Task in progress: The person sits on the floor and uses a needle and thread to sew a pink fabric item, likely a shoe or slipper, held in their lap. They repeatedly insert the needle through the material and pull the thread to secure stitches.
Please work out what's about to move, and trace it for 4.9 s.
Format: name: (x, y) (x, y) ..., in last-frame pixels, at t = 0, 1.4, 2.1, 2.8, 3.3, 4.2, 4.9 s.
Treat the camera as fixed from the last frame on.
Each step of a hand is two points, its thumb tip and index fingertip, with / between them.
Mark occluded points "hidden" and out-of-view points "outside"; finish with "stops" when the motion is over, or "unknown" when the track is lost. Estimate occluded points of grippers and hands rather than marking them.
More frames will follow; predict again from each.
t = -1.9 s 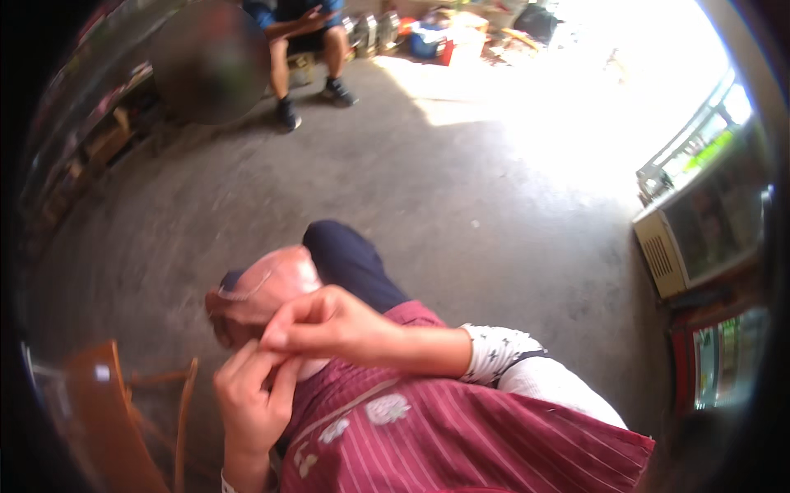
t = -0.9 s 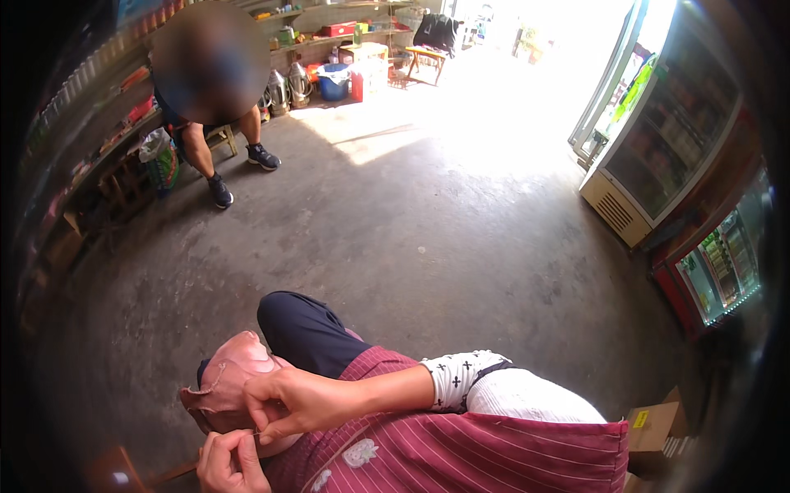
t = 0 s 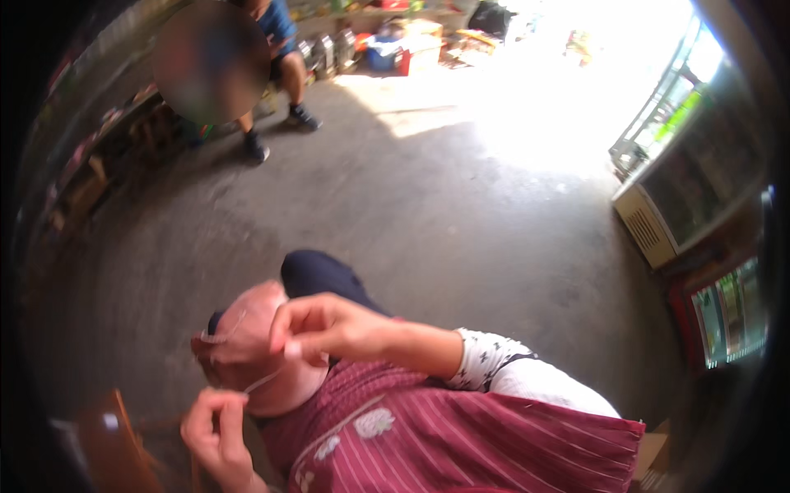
pink fabric item: (251, 345) (251, 345) (251, 345) (251, 345) (251, 345) (267, 349) (239, 334)
sewing needle with white thread: (259, 383) (270, 385) (267, 392) (276, 409) (202, 385) (339, 347) hidden
left hand: (235, 397)/(237, 403) (276, 398)/(276, 405) (273, 402)/(269, 409) (265, 406)/(266, 415) (188, 405)/(206, 408) (221, 361)/(211, 317) (141, 399)/(150, 361)
right hand: (287, 352)/(282, 352) (278, 373)/(266, 367) (276, 384)/(261, 375) (289, 421)/(302, 394) (285, 400)/(282, 417) (346, 315)/(354, 323) (251, 262)/(258, 242)

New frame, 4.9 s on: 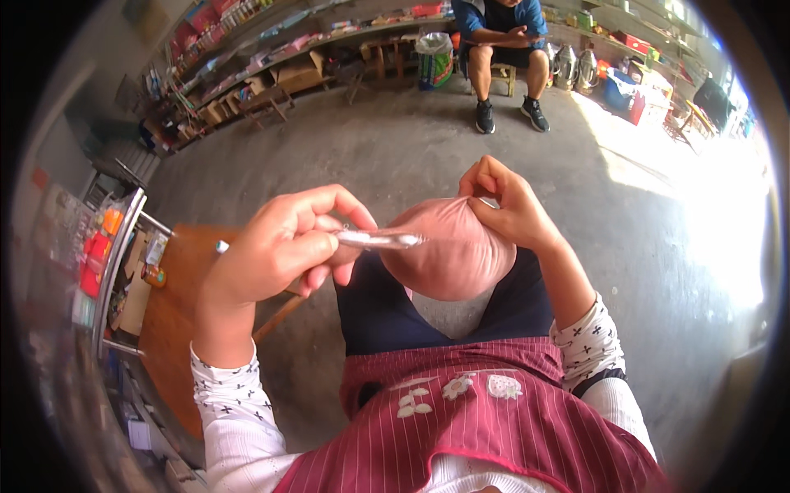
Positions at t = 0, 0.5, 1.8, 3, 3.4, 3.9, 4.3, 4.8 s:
pink fabric item: (438, 246) (432, 277) (434, 251) (435, 256) (437, 255) (436, 254) (436, 254) (422, 283)
left hand: (337, 237)/(361, 219) (366, 292)/(373, 265) (395, 277)/(391, 246) (396, 265)/(395, 259) (398, 264)/(397, 259) (403, 271)/(400, 256) (405, 271)/(403, 263) (407, 274)/(405, 266)
right hand: (472, 203)/(487, 192) (459, 233)/(471, 229) (431, 275)/(419, 262) (434, 284)/(430, 289) (438, 285)/(431, 288) (431, 291)/(432, 286) (429, 287)/(432, 285) (425, 262)/(434, 260)

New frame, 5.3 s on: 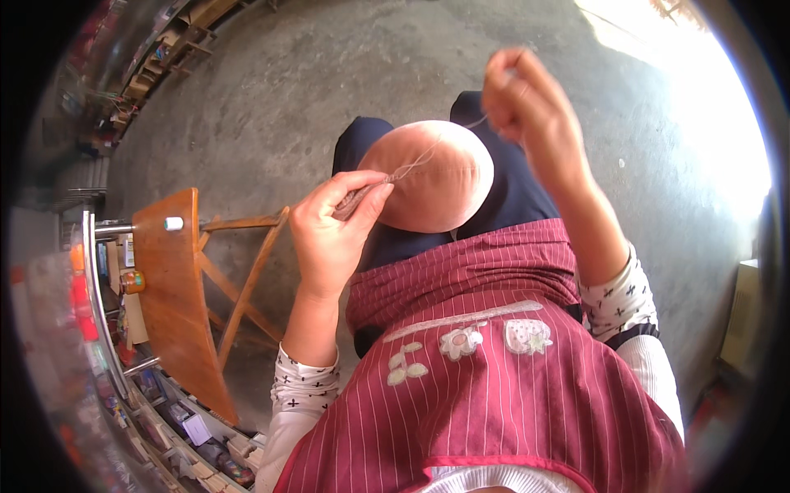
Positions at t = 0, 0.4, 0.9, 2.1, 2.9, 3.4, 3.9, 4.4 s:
pink fabric item: (422, 176) (410, 152) (411, 155) (401, 161) (407, 160) (418, 178) (410, 156) (383, 174)
sewing needle with white thread: (481, 120) (409, 181) (411, 178) (403, 175) (408, 185) (544, 123) (394, 193) (393, 189)
left hand: (384, 188)/(377, 174) (383, 181)/(378, 175) (381, 181)/(378, 176) (382, 182)/(378, 177) (377, 189)/(373, 180) (377, 189)/(372, 183) (370, 189)/(364, 184) (372, 200)/(370, 189)
right hand: (487, 76)/(483, 86) (431, 196)/(434, 190) (432, 193)/(435, 190) (417, 192)/(409, 176) (443, 187)/(446, 185) (601, 74)/(572, 64) (404, 210)/(419, 207) (389, 174)/(406, 150)

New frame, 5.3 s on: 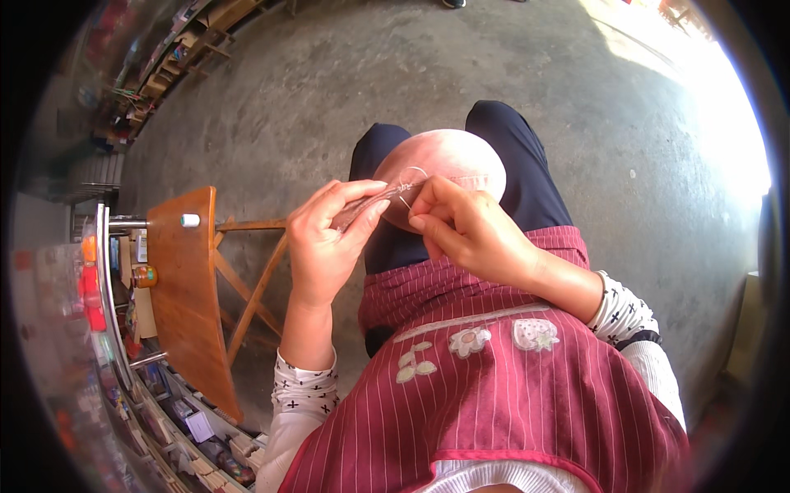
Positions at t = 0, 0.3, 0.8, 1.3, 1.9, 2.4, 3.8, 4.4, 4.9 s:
pink fabric item: (426, 163) (427, 159) (425, 157) (409, 209) (434, 184) (423, 157) (405, 165) (419, 154) (422, 171)
sewing needle with white thread: (405, 202) (403, 199) (404, 194) (413, 212) (603, 101) (397, 198) (396, 195) (401, 199) (401, 200)
right hand: (419, 220)/(428, 217) (413, 213)/(425, 212) (413, 211)/(425, 210) (404, 182)/(413, 171) (654, 38)/(618, 21) (407, 219)/(419, 208) (417, 202)/(419, 203) (417, 210)/(428, 199) (415, 211)/(425, 200)

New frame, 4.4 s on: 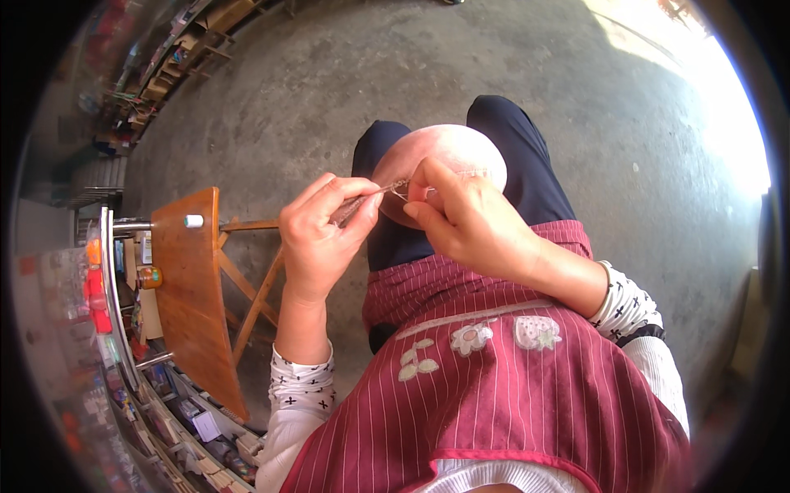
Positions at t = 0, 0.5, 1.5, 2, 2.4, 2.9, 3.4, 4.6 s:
pink fabric item: (417, 150) (420, 168) (426, 203) (417, 158) (417, 157) (441, 147) (402, 182) (418, 160)
sewing needle with white thread: (400, 196) (401, 197) (400, 162) (397, 197) (388, 201) (374, 195) (368, 182) (382, 204)
right hand: (416, 207)/(427, 195) (414, 208)/(424, 197) (408, 108)/(409, 127) (419, 213)/(419, 205) (408, 217)/(412, 205) (385, 203)/(392, 181) (397, 187)/(399, 175) (407, 219)/(409, 213)

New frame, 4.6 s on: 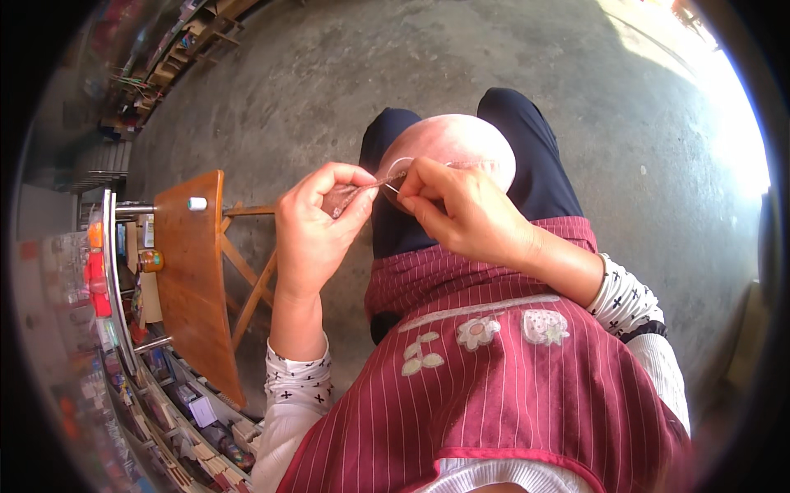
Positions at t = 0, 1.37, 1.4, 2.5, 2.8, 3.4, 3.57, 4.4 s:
pink fabric item: (430, 145) (412, 177) (404, 170) (477, 136) (440, 170) (437, 152) (437, 150) (460, 137)
sewing needle with white thread: (391, 189) (401, 161) (398, 163) (367, 185) (370, 189) (376, 196) (379, 199) (362, 184)
left hand: (369, 187)/(366, 181) (369, 197)/(360, 188) (369, 197)/(359, 188) (364, 198)/(353, 185) (353, 216)/(349, 209) (359, 212)/(349, 194) (359, 205)/(352, 195) (359, 203)/(351, 192)
right hand: (416, 204)/(419, 198) (452, 144)/(453, 150) (432, 175)/(435, 171) (382, 180)/(394, 177) outside/(462, 28) (400, 216)/(402, 201) (402, 216)/(405, 202) (387, 177)/(397, 169)

